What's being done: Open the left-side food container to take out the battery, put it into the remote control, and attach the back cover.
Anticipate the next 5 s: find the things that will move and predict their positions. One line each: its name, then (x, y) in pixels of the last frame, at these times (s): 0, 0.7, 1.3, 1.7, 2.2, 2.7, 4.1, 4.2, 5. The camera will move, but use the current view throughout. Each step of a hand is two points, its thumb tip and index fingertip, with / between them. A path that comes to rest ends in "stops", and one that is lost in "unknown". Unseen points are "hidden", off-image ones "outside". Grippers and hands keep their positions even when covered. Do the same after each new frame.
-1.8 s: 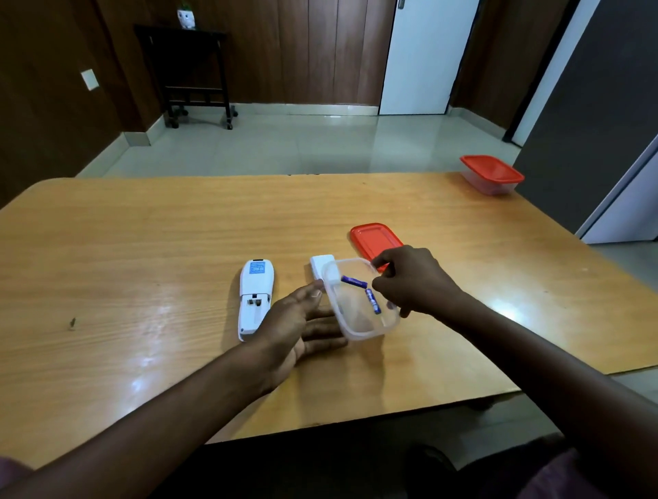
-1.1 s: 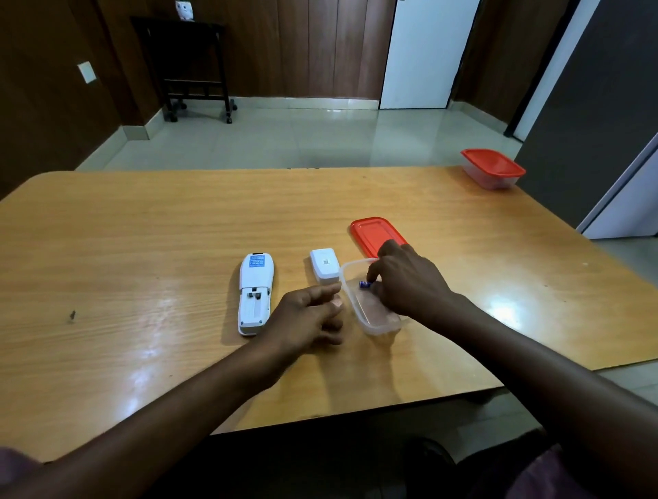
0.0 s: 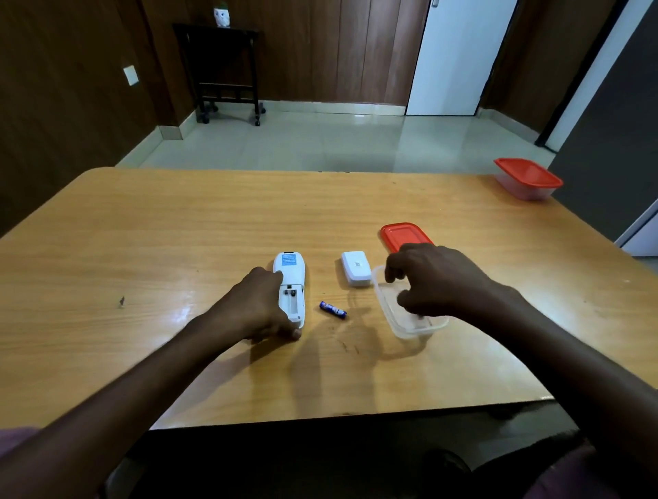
white remote control: (290, 289) (288, 290) (287, 286) (289, 289) (288, 290) (285, 290) (286, 289) (286, 290) (283, 276)
white battery cover: (356, 268) (356, 268) (356, 268) (356, 268) (356, 268) (356, 268) (327, 261) (315, 261) (286, 293)
blue battery: (333, 310) (333, 310) hidden hidden hidden (284, 294) (285, 301) (285, 301) hidden
blue battery: hidden (346, 288) (313, 297) (293, 303) (293, 301) (293, 301) (293, 301) (293, 301) hidden
left hand: (301, 339)/(279, 305) (292, 335)/(279, 298) (292, 334)/(277, 303) (283, 332)/(273, 307) (287, 337)/(275, 302) (297, 336)/(278, 304) (298, 338)/(281, 293) (298, 336)/(288, 295) (269, 284)/(281, 280)
right hand: (409, 295)/(387, 279) (345, 300)/(340, 279) (294, 305)/(295, 305) (312, 296)/(301, 305) (320, 295)/(309, 291) (300, 284)/(288, 284) (340, 270)/(343, 261) (315, 268)/(322, 253) (267, 307)/(286, 283)

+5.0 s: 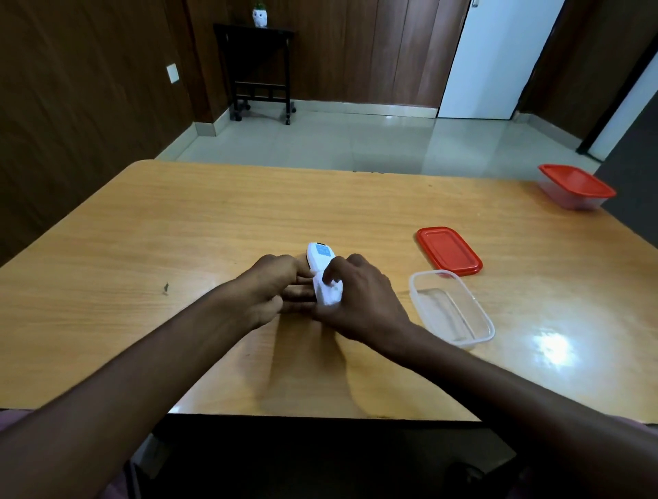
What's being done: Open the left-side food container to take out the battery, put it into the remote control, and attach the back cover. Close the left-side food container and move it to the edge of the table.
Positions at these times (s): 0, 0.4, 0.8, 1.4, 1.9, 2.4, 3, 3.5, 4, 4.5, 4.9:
clear plastic food container: (450, 308) (450, 308) (450, 308) (450, 308) (450, 308) (450, 308) (450, 308) (450, 308) (450, 308) (450, 308) (478, 315)
red container lid: (449, 250) (449, 250) (449, 250) (449, 250) (449, 250) (449, 250) (449, 250) (455, 243) (440, 233) (455, 298) (445, 304)
white remote control: (324, 274) (334, 235) (359, 260) (340, 251) (348, 255) (378, 227) (392, 230) (399, 232) stops
white battery cover: (329, 290) (334, 262) (353, 286) hidden hidden hidden hidden hidden hidden hidden hidden
left hand: (308, 280)/(321, 278) (325, 255)/(329, 224) (343, 279)/(358, 245) (343, 262)/(350, 256) (343, 260)/(352, 259) (340, 279)/(335, 254) (344, 308)/(339, 283) (349, 305)/(343, 285) (380, 267)/(372, 250) (404, 292)/(394, 284) (400, 303)/(385, 294)
right hand: (307, 304)/(326, 281) (322, 290)/(332, 245) (336, 326)/(349, 213) (336, 313)/(357, 234) (334, 276)/(358, 246) (373, 242)/(388, 228) (381, 236)/(403, 234) (426, 255)/(461, 254) (403, 244)/(417, 234) (446, 265)/(443, 270) (462, 296)/(457, 295)

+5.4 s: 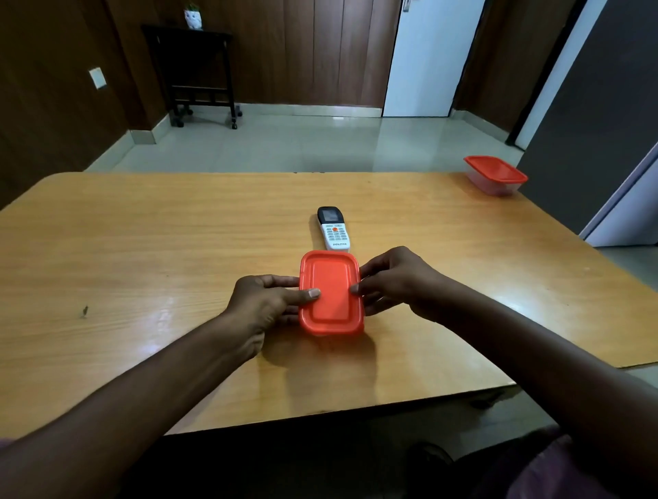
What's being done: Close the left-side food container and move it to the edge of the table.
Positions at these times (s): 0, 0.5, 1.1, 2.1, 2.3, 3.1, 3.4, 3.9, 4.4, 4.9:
clear plastic food container: (334, 331) hidden hidden hidden hidden hidden hidden hidden outside outside
red container lid: (331, 292) (328, 288) (326, 309) (307, 277) (303, 268) (292, 272) (215, 320) outside outside outside
left hand: (323, 296)/(303, 284) (319, 299)/(302, 284) (307, 276)/(301, 274) (278, 261)/(278, 256) (272, 260)/(269, 258) (279, 288)/(264, 264) (208, 305)/(206, 282) (34, 346)/(42, 327) outside outside
right hand: (354, 294)/(356, 289) (352, 287)/(357, 283) (344, 273)/(347, 272) (349, 269)/(345, 263) (341, 272)/(345, 263) (339, 258)/(341, 261) (284, 297)/(285, 294) (122, 342)/(141, 331) outside outside

